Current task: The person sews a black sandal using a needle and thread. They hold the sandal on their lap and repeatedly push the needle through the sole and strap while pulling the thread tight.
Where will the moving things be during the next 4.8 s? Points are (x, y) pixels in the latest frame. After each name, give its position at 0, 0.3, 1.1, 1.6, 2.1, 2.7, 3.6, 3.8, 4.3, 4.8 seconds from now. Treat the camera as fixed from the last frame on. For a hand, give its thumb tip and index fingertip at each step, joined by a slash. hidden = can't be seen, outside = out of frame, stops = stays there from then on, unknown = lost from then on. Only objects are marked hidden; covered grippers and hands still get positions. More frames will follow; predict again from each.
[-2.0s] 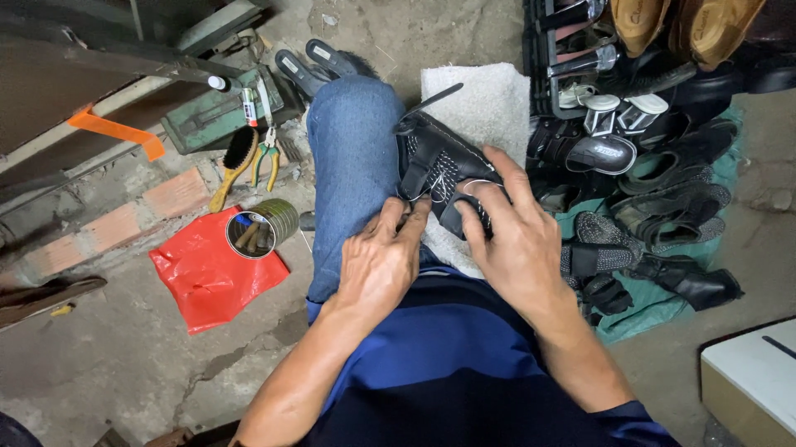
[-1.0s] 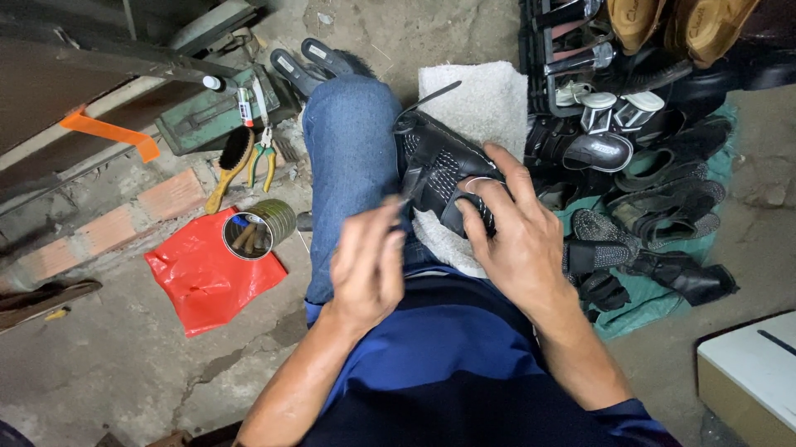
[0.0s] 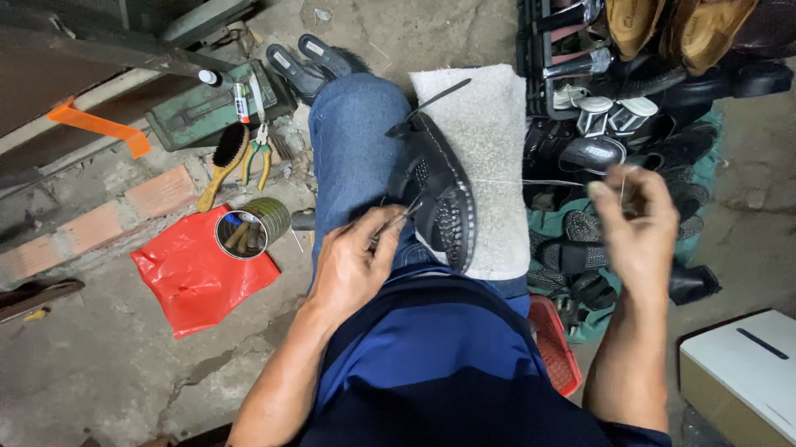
black sandal with white stitching: (439, 191) (439, 191) (453, 181) (458, 181) (463, 171) (473, 172) (473, 164) (474, 163) (475, 168) (472, 160)
sewing awl needle: (391, 225) (406, 241) (438, 241) (448, 238) (452, 232) (426, 231) (430, 221) (431, 220) (420, 211) (406, 198)
white thread: (529, 183) hidden hidden hidden hidden (372, 224) (512, 184) (513, 184) (506, 182) (498, 180)
left hand: (398, 226)/(403, 213) (430, 229)/(442, 210) (456, 231)/(474, 203) (461, 227)/(477, 202) (459, 234)/(478, 205) (421, 265)/(434, 225) (434, 233)/(449, 197) (433, 234)/(449, 197) (429, 234)/(447, 205) (426, 203)/(442, 198)
right hand: (596, 188)/(608, 179) (492, 192)/(500, 156) (525, 249)/(509, 203) (519, 251)/(509, 245) (505, 209)/(503, 212) (488, 236)/(535, 178) (487, 211)/(504, 187) (487, 213)/(505, 188) (483, 224)/(500, 206) (462, 213)/(485, 184)

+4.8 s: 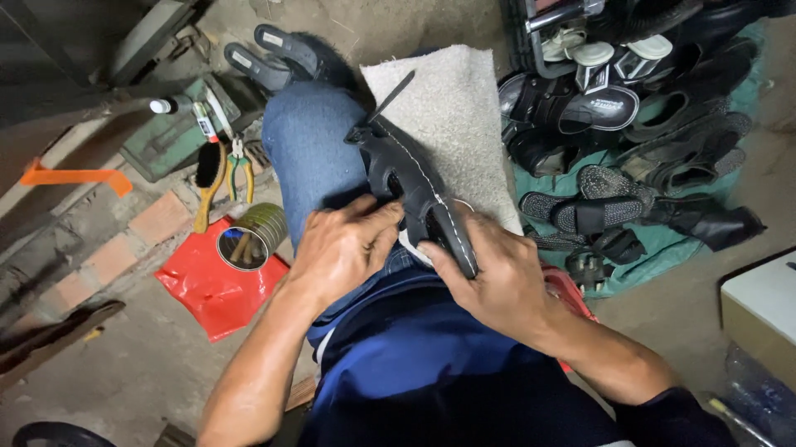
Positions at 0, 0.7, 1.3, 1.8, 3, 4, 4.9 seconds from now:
black sandal with white stitching: (417, 195) (382, 198) (384, 197) (389, 199) (387, 215) (421, 199) (427, 198)
sewing awl needle: (365, 229) (342, 212) (312, 229) (288, 243) (376, 277) (418, 255) (307, 265)
white thread: (458, 202) (435, 178) (420, 184) (411, 194) (373, 227) (404, 207) (406, 214)
left hand: (391, 226)/(409, 216) (346, 216)/(345, 201) (347, 222)/(348, 140) (343, 241)/(269, 193) (371, 258)/(365, 276) (407, 233)/(410, 218) (389, 246)/(402, 247)
right hand: (421, 245)/(443, 208) (449, 188)/(448, 165) (424, 187)/(414, 180) (438, 198)/(428, 183) (419, 281)/(436, 222) (482, 242)/(503, 246) (490, 242)/(505, 240)

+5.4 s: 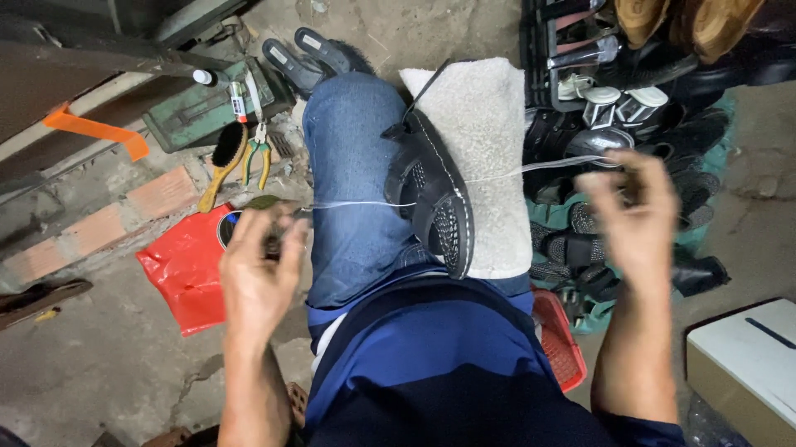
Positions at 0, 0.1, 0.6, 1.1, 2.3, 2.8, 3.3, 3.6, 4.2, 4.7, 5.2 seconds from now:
black sandal with white stitching: (435, 192) (435, 192) (435, 192) (460, 182) (460, 175) (469, 173) (475, 174) (474, 174) (472, 169) (468, 171) (445, 164)
sewing awl needle: (284, 226) (306, 250) (387, 259) (442, 248) (445, 244) (446, 240) (433, 220) (435, 226) (440, 218) (419, 208) (398, 197)
white thread: (373, 204) (372, 203) (355, 228) hidden hidden hidden (390, 183) (392, 185) (392, 185) (392, 185) (411, 181)
left hand: (302, 225)/(295, 218) (341, 227)/(327, 197) (406, 257)/(419, 233) (459, 231)/(474, 202) (461, 231)/(475, 196) (460, 224)/(474, 192) (421, 251)/(439, 225) (438, 249)/(462, 207) (439, 240)/(463, 196) (423, 216)/(447, 204) (411, 187)/(424, 190)
right hand: (584, 178)/(607, 159) (544, 183)/(579, 154) (545, 218)/(530, 240) (542, 245)/(506, 230) (535, 226)/(497, 208) (544, 220)/(549, 253) (554, 197)/(545, 228) (550, 196)/(539, 227) (548, 199)/(538, 229) (478, 235)/(497, 241) (441, 252)/(468, 180)

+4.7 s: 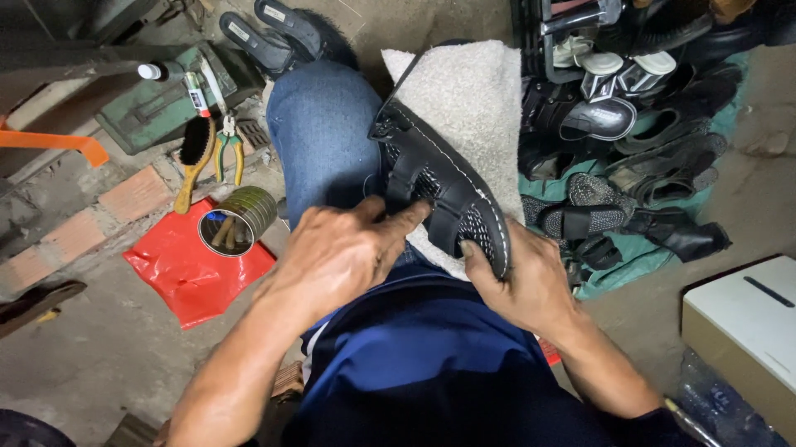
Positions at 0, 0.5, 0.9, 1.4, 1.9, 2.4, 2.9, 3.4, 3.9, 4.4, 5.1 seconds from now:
black sandal with white stitching: (443, 186) (419, 182) (419, 190) (410, 191) (421, 195) (417, 196) (399, 198) (421, 192) (430, 193) (423, 191) (407, 202)
sewing awl needle: (394, 223) (370, 212) (351, 204) (347, 204) (333, 215) (321, 226) (333, 258) (394, 250) (384, 234) (379, 214) (221, 318)
white thread: (368, 185) (389, 181) (405, 177) (405, 179) (397, 187) (348, 204) (366, 201) (376, 195) (476, 225) (455, 226) (489, 187)
left hand: (396, 237)/(424, 219) (382, 204)/(397, 205) (365, 208)/(358, 191) (355, 197)/(356, 208) (341, 214)/(328, 208) (344, 225)/(316, 237) (370, 242)/(372, 250) (389, 242)/(390, 244) (399, 217)/(391, 245) (392, 209)/(392, 213) (278, 313)/(284, 298)
right hand: (460, 249)/(481, 253) (416, 281)/(443, 198) (455, 190)/(467, 170) (466, 182)/(452, 177) (454, 197)/(444, 164) (477, 222)/(460, 229) (407, 282)/(444, 179) (443, 263)/(446, 192) (453, 246)/(497, 253) (444, 264)/(481, 252) (591, 178)/(582, 192)

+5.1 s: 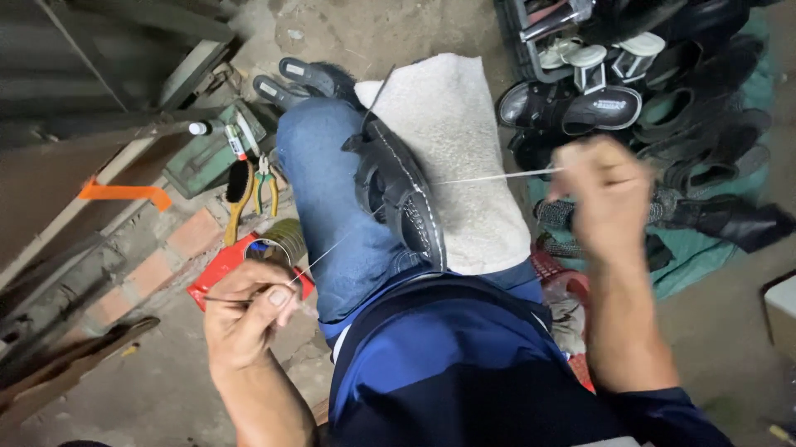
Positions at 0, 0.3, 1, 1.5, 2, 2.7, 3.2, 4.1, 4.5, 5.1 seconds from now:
black sandal with white stitching: (400, 195) (400, 195) (400, 195) (409, 191) (433, 176) (436, 170) (423, 169) (407, 166) (383, 192) (381, 199)
sewing awl needle: (239, 299) (277, 262) (344, 263) (360, 252) (392, 226) (382, 222) (383, 220) hidden hidden hidden
white thread: (479, 179) (335, 215) (463, 207) (436, 209) (409, 211) (389, 206) (392, 204) hidden hidden (411, 191)
left hand: (286, 295)/(292, 283) (313, 231)/(287, 199) (376, 250)/(386, 236) (390, 235)/(400, 220) (390, 245)/(392, 205) (392, 239)/(406, 215) (390, 234)/(408, 211) (392, 209)/(412, 199) (364, 214)/(361, 205) (372, 228)/(360, 233)
right hand: (563, 151)/(559, 166) (496, 171)/(503, 146) (469, 246)/(459, 211) (443, 273)/(468, 241) (486, 203)/(486, 221) (487, 169)/(480, 180) (491, 176)/(485, 187) (426, 214)/(448, 211) (483, 160)/(502, 160) (442, 212)/(425, 206)

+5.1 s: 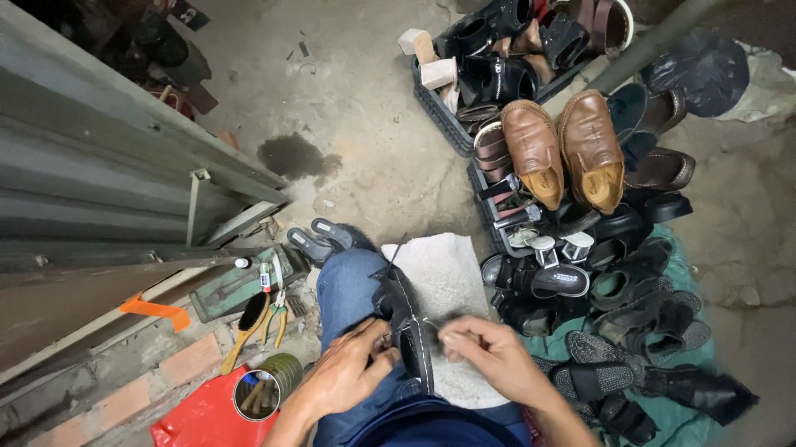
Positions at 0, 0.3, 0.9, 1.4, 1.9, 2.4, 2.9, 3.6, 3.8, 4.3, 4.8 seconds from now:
sewing awl needle: hidden hidden (386, 346) (379, 346) (355, 360) (331, 374) (381, 368) (409, 362) (411, 364) (356, 377) (311, 377)
white thread: (427, 323) (419, 323) (424, 324) (426, 329) (350, 347) (380, 339) (395, 343) (402, 341) (402, 339) (394, 350) (365, 343)
left hand: (393, 351)/(382, 355) (405, 349)/(388, 341) (410, 346)/(389, 339) (404, 349)/(373, 344) (339, 369)/(291, 369) (361, 357)/(362, 359) (388, 367)/(388, 370) (402, 354)/(398, 362) (400, 357)/(402, 351) (382, 371)/(386, 373) (345, 368)/(337, 347)
right hand: (450, 341)/(436, 336) (461, 329)/(446, 331) (435, 334)/(427, 320) (433, 343)/(423, 314) (432, 337)/(427, 322) (486, 367)/(471, 376) (431, 361)/(440, 326) (443, 362)/(460, 361) (443, 362)/(460, 361) (437, 371)/(458, 365) (483, 325)/(488, 313)

